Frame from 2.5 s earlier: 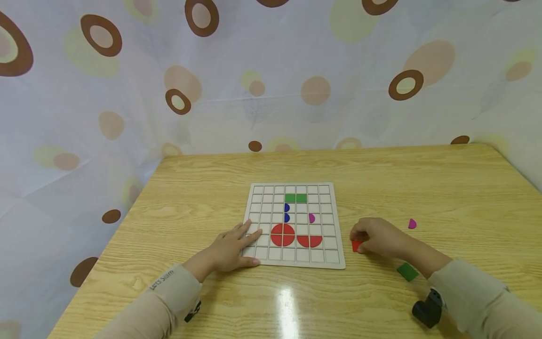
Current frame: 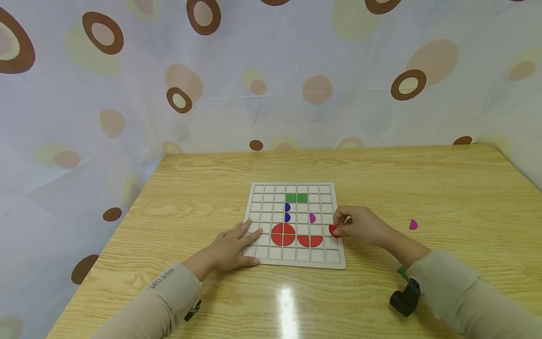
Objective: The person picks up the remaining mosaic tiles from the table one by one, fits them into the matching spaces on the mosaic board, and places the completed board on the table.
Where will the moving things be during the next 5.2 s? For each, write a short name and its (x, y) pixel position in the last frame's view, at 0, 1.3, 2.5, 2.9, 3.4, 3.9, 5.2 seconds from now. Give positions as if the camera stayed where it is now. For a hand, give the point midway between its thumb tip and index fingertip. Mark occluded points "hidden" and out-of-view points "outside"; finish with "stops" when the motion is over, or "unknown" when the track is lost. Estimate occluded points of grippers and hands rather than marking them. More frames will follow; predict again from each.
red quarter-circle tile: (334, 231) (314, 225) (304, 228) stops
right hand: (339, 227) (317, 218) (307, 223) (308, 225) (309, 225) (308, 225) (324, 224)

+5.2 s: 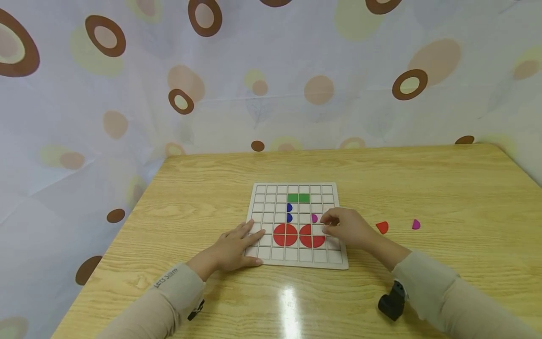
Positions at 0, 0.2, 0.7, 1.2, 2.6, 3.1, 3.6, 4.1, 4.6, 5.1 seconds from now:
red quarter-circle tile: (383, 227) (383, 227) hidden hidden (382, 227) (382, 227) (381, 227) (381, 230) (367, 228) (351, 223)
right hand: (326, 224) (332, 225) (353, 225) (370, 227) (384, 224) (383, 227) (383, 226) (381, 223) (370, 222) (356, 218)

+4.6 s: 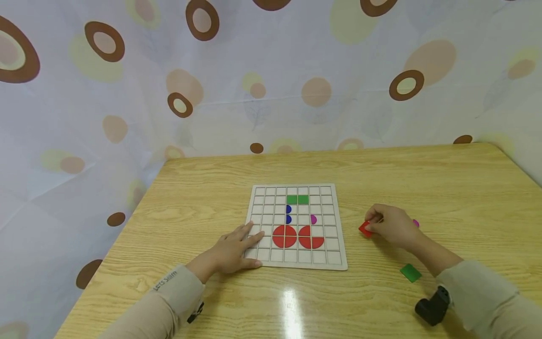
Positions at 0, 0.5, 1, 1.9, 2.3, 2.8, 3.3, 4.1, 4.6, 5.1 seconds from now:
red quarter-circle tile: (366, 229) (350, 224) (335, 224) (321, 227) (317, 229) stops
right hand: (369, 222) (354, 218) (339, 218) (325, 221) (320, 222) (319, 224) (320, 226) (319, 227) (333, 225) (354, 223)

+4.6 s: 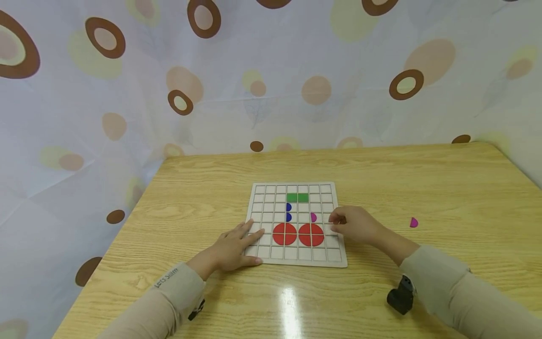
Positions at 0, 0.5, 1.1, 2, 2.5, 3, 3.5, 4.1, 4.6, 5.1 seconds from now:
magenta half-circle tile: (414, 222) (414, 222) (414, 222) (413, 223) (413, 222) (414, 221) (417, 220) (415, 220) (402, 220) (385, 217)
right hand: (333, 223) (354, 222) (379, 219) (410, 213) (411, 216) (408, 218) (411, 219) (412, 217) (403, 214) (387, 212)

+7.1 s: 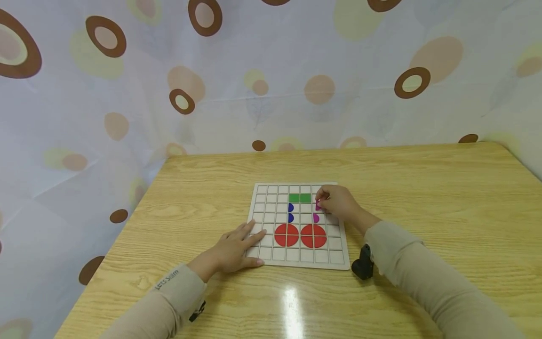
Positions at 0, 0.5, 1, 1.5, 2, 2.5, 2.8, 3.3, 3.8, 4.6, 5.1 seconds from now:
right hand: (323, 201) (320, 202) (321, 203) (321, 202) (333, 204) (346, 214) (358, 221) (385, 236) (403, 253) (411, 269) (409, 269)

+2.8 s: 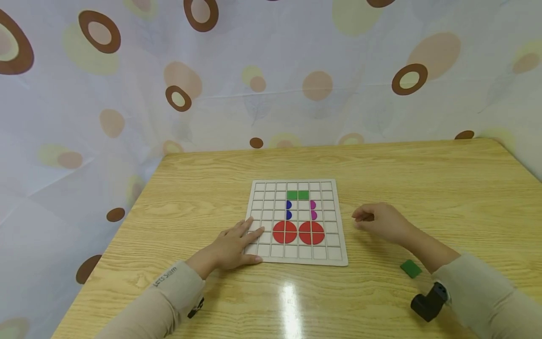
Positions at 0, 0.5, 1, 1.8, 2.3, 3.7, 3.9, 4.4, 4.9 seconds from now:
green square tile: (411, 268) (411, 268) (411, 268) (410, 268) (410, 266) (386, 244) (374, 236) (351, 221) (336, 205)
right hand: (356, 218) (382, 233) (400, 249) (408, 265) (406, 265) (386, 235) (377, 228) (355, 215) (341, 201)

